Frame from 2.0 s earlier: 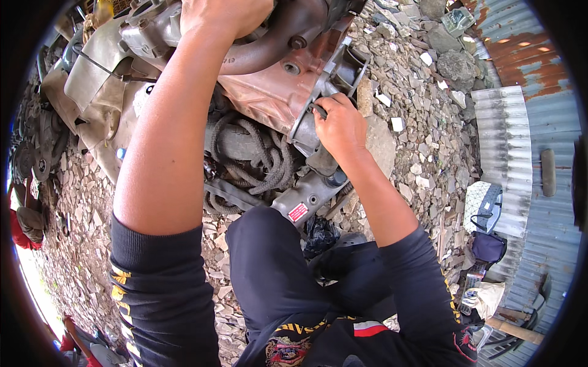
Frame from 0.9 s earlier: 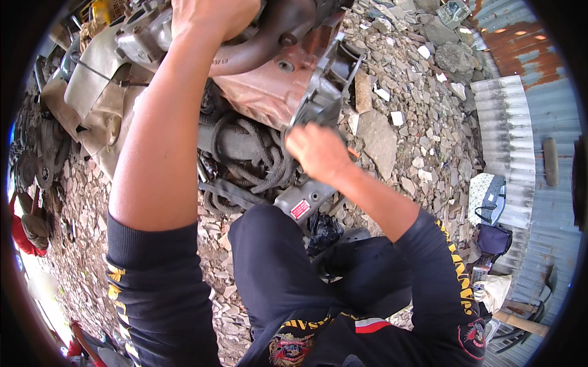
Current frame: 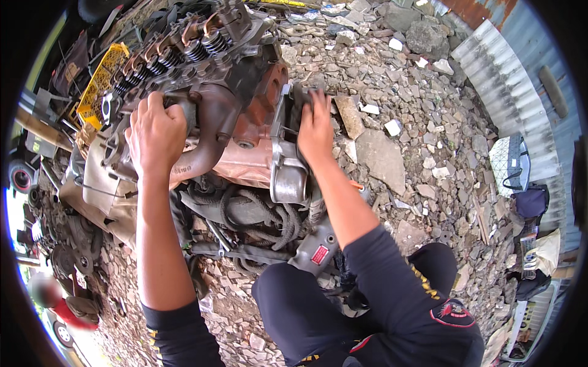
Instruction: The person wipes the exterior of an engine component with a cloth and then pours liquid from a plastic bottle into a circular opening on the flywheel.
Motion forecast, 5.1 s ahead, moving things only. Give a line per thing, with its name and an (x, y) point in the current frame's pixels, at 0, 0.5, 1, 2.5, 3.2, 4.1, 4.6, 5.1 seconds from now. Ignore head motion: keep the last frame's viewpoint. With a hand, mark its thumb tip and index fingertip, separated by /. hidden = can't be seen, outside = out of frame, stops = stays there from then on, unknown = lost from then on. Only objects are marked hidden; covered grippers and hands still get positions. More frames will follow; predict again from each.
dark green cloth: (299, 108) (291, 119) (318, 167) (294, 94) (319, 120) (313, 103) (314, 96) (296, 93)
left hand: (166, 106)/(156, 100) (158, 112)/(149, 104) (155, 105)/(146, 98) (144, 114)/(141, 104) (150, 116)/(145, 108) (157, 115)/(152, 106) (160, 113)/(153, 104) (142, 118)/(139, 107)
right hand: (306, 106)/(309, 92) (299, 114)/(300, 103) (298, 152)/(306, 130) (311, 82)/(304, 77) (297, 88)/(290, 88) (313, 73)/(306, 77) (317, 70)/(311, 78) (316, 86)/(308, 79)

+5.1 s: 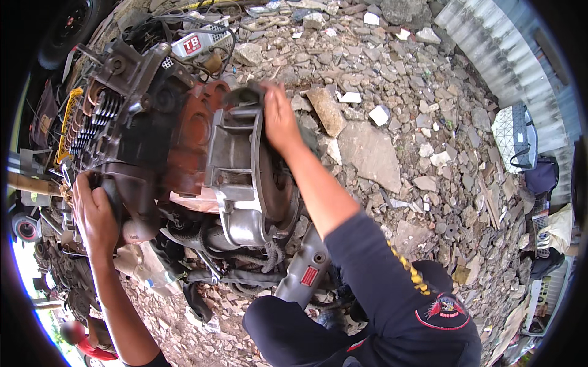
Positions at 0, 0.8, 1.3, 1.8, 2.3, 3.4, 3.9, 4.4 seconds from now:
dark green cloth: (257, 101) (310, 155) (318, 158) (297, 150) (315, 157) (354, 164) (359, 163) (359, 163)
left hand: (92, 186)/(89, 173) (89, 185)/(88, 171) (89, 179)/(85, 166) (87, 178)/(87, 166) (84, 179)/(85, 167) (118, 302)/(105, 301) (141, 275)/(131, 279) (152, 277)/(145, 275)
right hand: (270, 94)/(262, 86) (291, 151)/(293, 154) (298, 170)/(300, 170) (294, 152)/(289, 139) (292, 158)/(288, 150) (391, 188)/(389, 179) (436, 198)/(432, 192) (445, 194)/(439, 187)

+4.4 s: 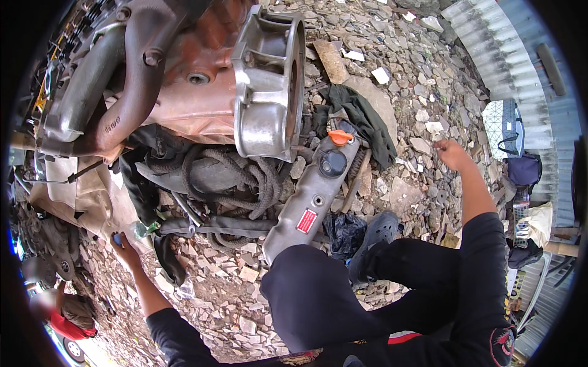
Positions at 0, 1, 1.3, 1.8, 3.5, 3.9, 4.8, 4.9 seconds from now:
plastic bottle with blue cap: (135, 233) (370, 153) (378, 130) (350, 96) (347, 77) (347, 88) (350, 86) (350, 95)
left hand: (120, 233)/(113, 232) (369, 148)/(351, 114) (381, 126)/(348, 90) (272, 69)/(252, 40) unknown
right hand: (442, 153)/(435, 146) (368, 169)/(350, 139) (358, 164)/(353, 122) (339, 116)/(344, 98) (338, 100)/(335, 84) (337, 110)/(333, 95) (333, 118)/(328, 92) (332, 120)/(329, 93)

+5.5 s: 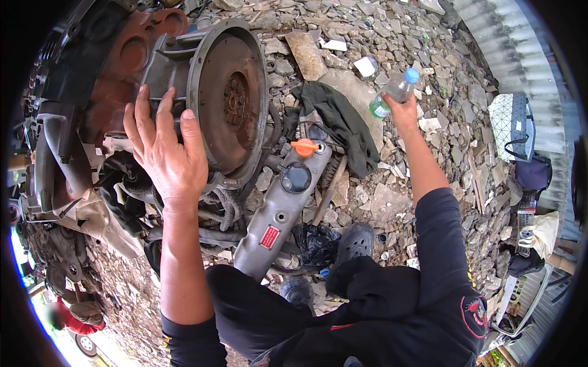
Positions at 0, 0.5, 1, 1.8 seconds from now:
plastic bottle with blue cap: (393, 95) (390, 102) stops
wooden-handled wire brush: (331, 188) (331, 188) (331, 188) (301, 139)
right hand: (382, 94)/(393, 86) (379, 110)/(395, 103) (340, 183)/(348, 187) (306, 159)/(313, 142)

